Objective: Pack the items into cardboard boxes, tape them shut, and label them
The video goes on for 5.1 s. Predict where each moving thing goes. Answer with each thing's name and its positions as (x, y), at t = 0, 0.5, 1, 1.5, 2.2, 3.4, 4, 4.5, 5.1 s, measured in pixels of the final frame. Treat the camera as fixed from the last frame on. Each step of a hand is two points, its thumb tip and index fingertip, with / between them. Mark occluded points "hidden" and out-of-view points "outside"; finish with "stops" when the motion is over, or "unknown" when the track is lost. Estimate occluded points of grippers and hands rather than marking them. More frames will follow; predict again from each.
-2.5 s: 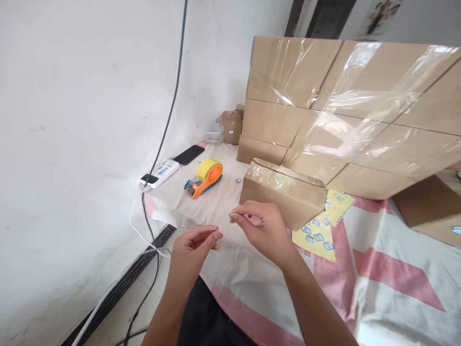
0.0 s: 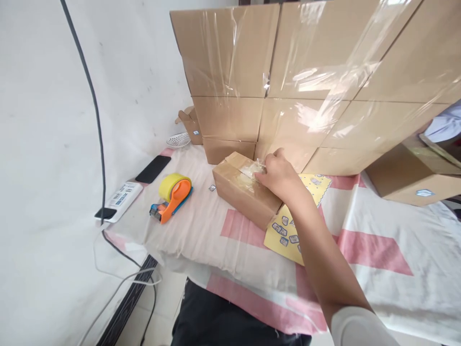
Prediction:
small blue and white label sticker: hidden hidden hidden hidden hidden hidden (302, 184) (297, 181) (301, 218)
right hand: (257, 174)/(262, 164) (270, 165)/(278, 151) (266, 155)/(261, 167) (258, 168)/(257, 170) (275, 156)/(275, 163) (284, 218)/(276, 217) (295, 190)/(293, 190) (300, 180)/(299, 186) (306, 220)/(308, 215)

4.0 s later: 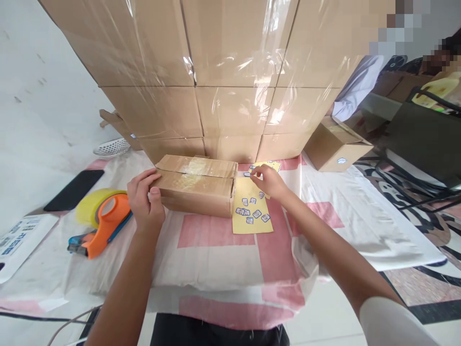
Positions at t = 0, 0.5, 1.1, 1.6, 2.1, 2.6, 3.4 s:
small blue and white label sticker: (255, 172) (250, 169) (253, 204) (255, 211) (255, 216) (258, 194) (232, 194)
left hand: (153, 187)/(162, 177) (152, 187)/(161, 177) (220, 207)/(217, 203) (252, 210)/(250, 217) (251, 215)/(253, 222) (251, 216)/(249, 224) unknown
right hand: (250, 179)/(249, 179) (253, 169)/(253, 174) (256, 205)/(257, 199) (262, 210)/(264, 210) (259, 214)/(256, 213) (262, 198)/(260, 198) (235, 204)/(228, 194)

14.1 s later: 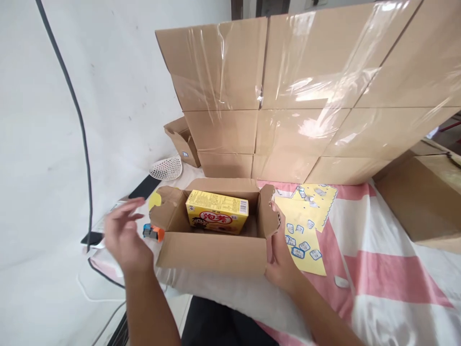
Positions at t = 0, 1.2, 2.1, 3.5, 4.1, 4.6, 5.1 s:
small brown cardboard box: (215, 229) (215, 227) (213, 224) (219, 211) (221, 210) (223, 214) (223, 215)
yellow snack carton: (217, 211) (214, 214) (218, 207) (222, 206) (219, 201) hidden hidden
left hand: (141, 216)/(148, 201) (196, 207)/(196, 211) (205, 212)/(193, 215) (198, 234)/(173, 195) (185, 211)/(170, 184) (197, 211)/(201, 203) (233, 233)/(231, 212)
right hand: (250, 245)/(266, 204) (240, 260)/(260, 204) (245, 252)/(258, 204) (260, 217)/(258, 174) (262, 212)/(260, 177) (258, 212)/(253, 204) (262, 210)/(252, 206)

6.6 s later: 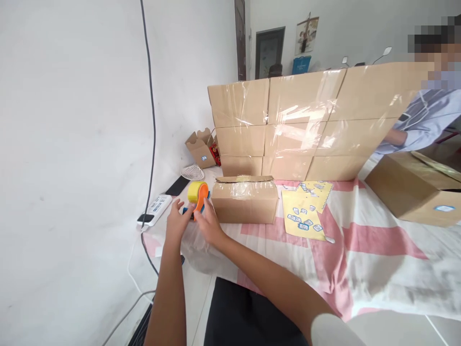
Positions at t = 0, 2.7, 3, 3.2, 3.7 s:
strip of clear tape: hidden (180, 265) (179, 265) (204, 265) (229, 223)
left hand: (193, 204)/(182, 198) (186, 274)/(182, 277) (184, 274)/(179, 273) (203, 272)/(199, 265) (231, 236)/(225, 232)
right hand: (195, 210)/(202, 196) (190, 194)/(194, 203) (193, 214)/(203, 223) (202, 238)/(204, 268) (233, 207)/(233, 217)

